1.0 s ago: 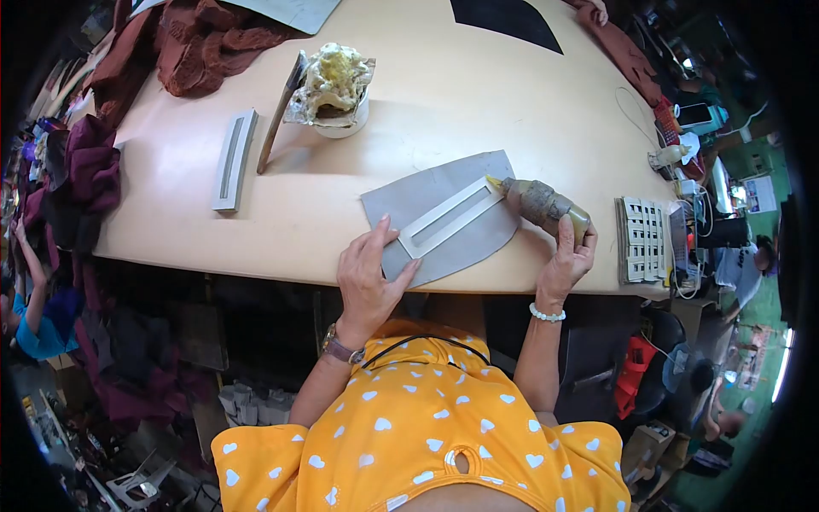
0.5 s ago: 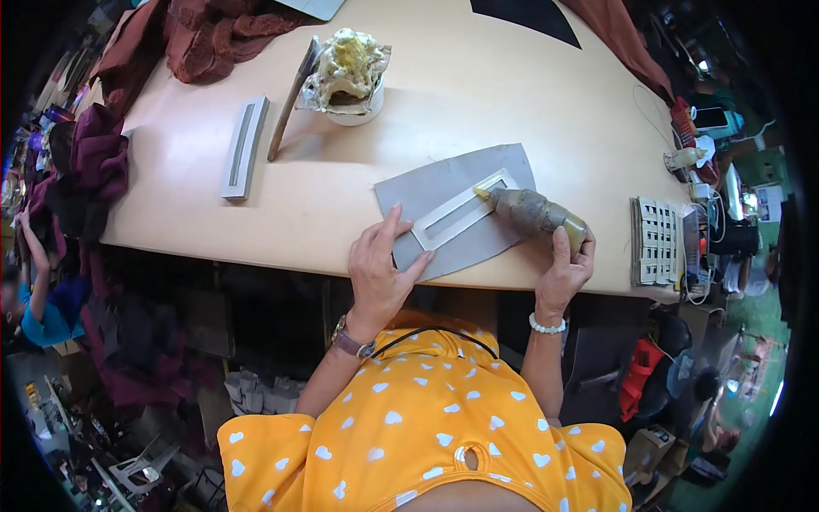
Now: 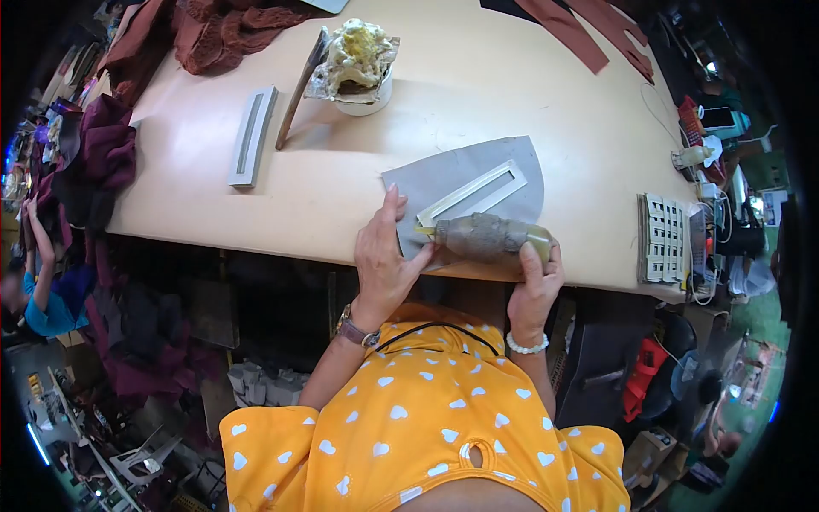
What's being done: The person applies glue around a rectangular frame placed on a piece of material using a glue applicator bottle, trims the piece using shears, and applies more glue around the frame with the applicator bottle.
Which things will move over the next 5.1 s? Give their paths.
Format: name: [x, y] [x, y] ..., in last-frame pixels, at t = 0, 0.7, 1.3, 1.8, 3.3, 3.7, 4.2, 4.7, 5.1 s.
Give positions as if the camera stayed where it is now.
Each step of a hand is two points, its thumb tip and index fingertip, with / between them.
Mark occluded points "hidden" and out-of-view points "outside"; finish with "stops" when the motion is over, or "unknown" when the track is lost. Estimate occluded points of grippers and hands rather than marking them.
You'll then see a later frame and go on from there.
glue applicator bottle with yellow nozzle: [489, 239] [576, 218] [509, 255] [583, 183] [573, 171] [573, 171] [573, 171] [573, 171] [586, 169]
light grey rectangular slotted frame: [471, 195] [471, 195] [471, 195] [471, 195] [671, 197] [656, 236] stops
left hand: [431, 246]/[391, 185] [431, 245]/[399, 187] [415, 229]/[398, 189] [415, 228]/[397, 187] [420, 233]/[406, 193] [419, 233]/[408, 194] [419, 233]/[409, 194] [417, 232]/[407, 194] [432, 250]/[406, 195]
right hand: [524, 246]/[536, 229] [599, 233]/[607, 228] [536, 265]/[556, 248] [607, 217]/[601, 209] [699, 238]/[697, 232] [664, 285]/[669, 279] [662, 284]/[665, 281] [617, 230]/[637, 221] [596, 198]/[607, 186]

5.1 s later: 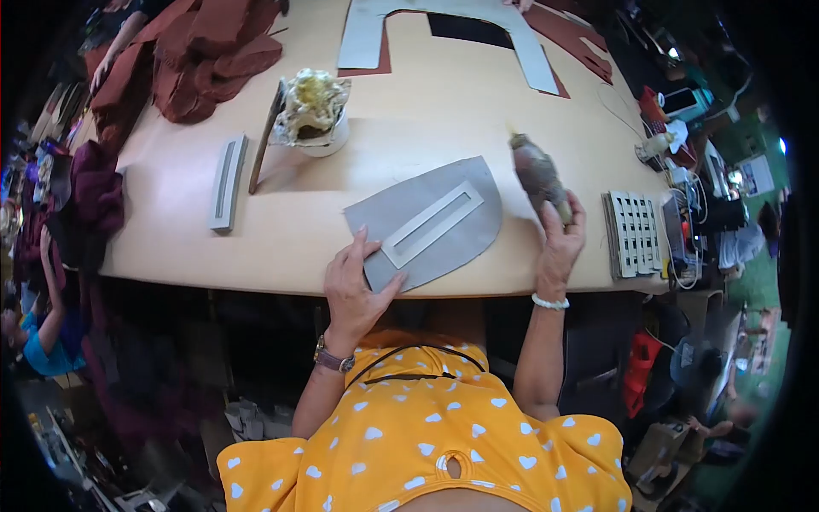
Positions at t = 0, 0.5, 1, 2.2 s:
glue applicator bottle with yellow nozzle: [540, 178] [531, 215] [526, 208] [473, 242]
right hand: [551, 204]/[563, 191] [552, 226]/[568, 210] [540, 220]/[562, 204] [488, 255]/[515, 227]

